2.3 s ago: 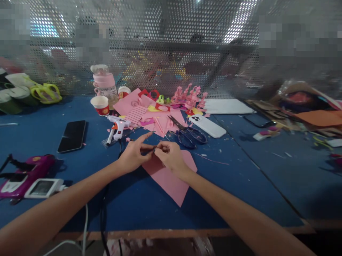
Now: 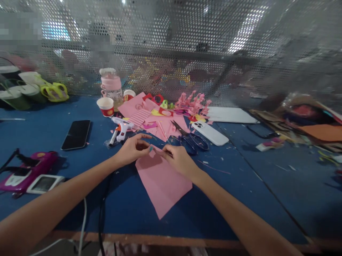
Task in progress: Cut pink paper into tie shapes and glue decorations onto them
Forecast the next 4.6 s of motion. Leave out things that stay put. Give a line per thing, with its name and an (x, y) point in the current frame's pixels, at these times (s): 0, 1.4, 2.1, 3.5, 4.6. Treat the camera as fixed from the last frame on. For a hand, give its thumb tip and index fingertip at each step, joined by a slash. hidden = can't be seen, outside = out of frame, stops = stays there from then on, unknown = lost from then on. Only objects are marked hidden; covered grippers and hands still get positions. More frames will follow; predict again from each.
pink pentagon-shaped paper sheet: (162, 178) (158, 179) (158, 157) (129, 134) (124, 136)
dark blue-handled scissors: (188, 137) (188, 137) (185, 134) (177, 140) (170, 146)
left hand: (153, 149)/(153, 139) (145, 146)/(146, 135) (151, 142)/(149, 140) (133, 111)/(128, 101) (133, 112)/(127, 101)
right hand: (156, 150)/(163, 159) (158, 154)/(160, 159) (181, 138)/(189, 133) (183, 139)/(170, 143) (163, 143)/(165, 149)

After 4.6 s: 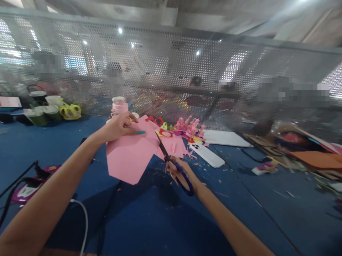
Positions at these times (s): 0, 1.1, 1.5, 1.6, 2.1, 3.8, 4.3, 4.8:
pink pentagon-shaped paper sheet: (131, 154) (133, 156) (136, 154) (142, 151) (162, 162) (141, 175) (158, 166) (166, 195)
dark blue-handled scissors: (172, 164) (173, 164) (181, 157) (188, 156) (191, 159) (194, 168) stops
white hot glue gun: hidden hidden hidden hidden hidden hidden (189, 136) (194, 147)
left hand: (140, 133)/(136, 123) (144, 136)/(139, 126) (144, 134)/(141, 125) (145, 135)/(143, 121) (155, 150)/(157, 142) (142, 186)/(142, 173) (145, 163)/(146, 157) (153, 191)/(156, 168)
right hand: (165, 162)/(167, 168) (163, 163)/(167, 166) (175, 152)/(180, 162) (180, 151)/(183, 159) (194, 162)/(198, 160) unknown

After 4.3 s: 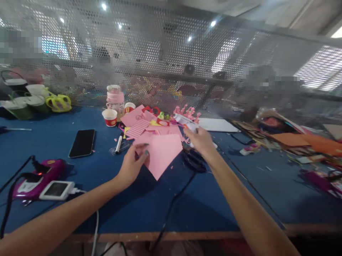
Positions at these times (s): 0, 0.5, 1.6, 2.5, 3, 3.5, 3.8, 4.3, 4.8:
pink pentagon-shaped paper sheet: (160, 152) (168, 178) stops
white hot glue gun: (186, 123) (192, 133) (194, 135) (200, 131) (197, 137) (183, 142) (181, 144) stops
left hand: (146, 152)/(146, 146) (154, 176)/(155, 155) (166, 142)/(167, 143) (144, 145)/(144, 147) (156, 163)/(155, 165) (161, 177)/(166, 175) (161, 176)/(170, 174) stops
right hand: (182, 129)/(186, 137) (182, 138)/(191, 142) (187, 135)/(188, 141) (193, 134)/(195, 138) (187, 139)/(195, 141) (184, 149)/(187, 145) (183, 150)/(185, 147) stops

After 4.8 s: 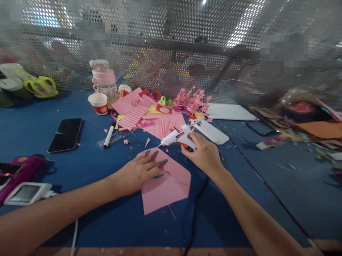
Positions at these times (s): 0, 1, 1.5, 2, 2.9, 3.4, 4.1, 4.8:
white hot glue gun: (181, 136) (181, 137) (191, 130) (111, 126) (117, 124) stops
left hand: (156, 175)/(167, 169) (156, 174)/(167, 166) (147, 160)/(152, 158) (73, 91)/(81, 104) (149, 137)/(147, 145) (163, 164)/(162, 154) (140, 137)/(139, 145) (137, 140)/(135, 145)
right hand: (183, 144)/(185, 139) (185, 144)/(186, 140) (188, 131)/(193, 141) (111, 127)/(113, 128) (166, 141)/(169, 143) (171, 140)/(175, 147) (173, 141)/(178, 150) (167, 141)/(173, 149)

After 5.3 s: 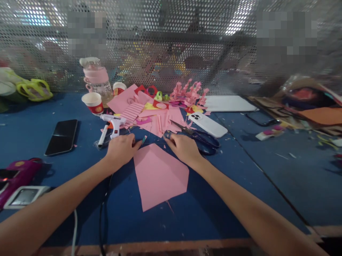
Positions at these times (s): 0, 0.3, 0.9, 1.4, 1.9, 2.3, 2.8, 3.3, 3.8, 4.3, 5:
left hand: (141, 142)/(132, 145) (141, 141)/(132, 144) (141, 142)/(133, 145) (135, 136)/(133, 144) (135, 132)/(131, 142) (145, 136)/(141, 127) (151, 150)/(152, 140) (153, 152)/(156, 141) (155, 153)/(155, 142) (155, 152)/(153, 142) (149, 153)/(151, 148)
right hand: (166, 138)/(170, 145) (166, 139)/(170, 144) (166, 140)/(169, 145) (173, 128)/(174, 142) (169, 135)/(175, 146) (168, 135)/(174, 147) (163, 140)/(171, 152) (163, 141)/(171, 152) (163, 140)/(173, 153) (163, 140)/(173, 153) (161, 142)/(169, 155)

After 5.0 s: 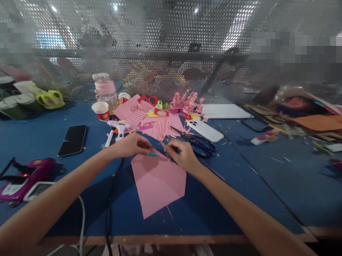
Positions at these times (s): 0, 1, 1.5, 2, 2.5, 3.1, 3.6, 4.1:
pink pentagon-shaped paper sheet: (158, 181) (157, 183) (157, 182) (157, 183) (157, 188) stops
left hand: (151, 154)/(153, 151) (159, 146)/(146, 149) (158, 146)/(146, 149) (158, 146)/(147, 150) (157, 151)/(149, 154) (149, 158)/(153, 156) (149, 158)/(154, 156) (150, 158)/(157, 156)

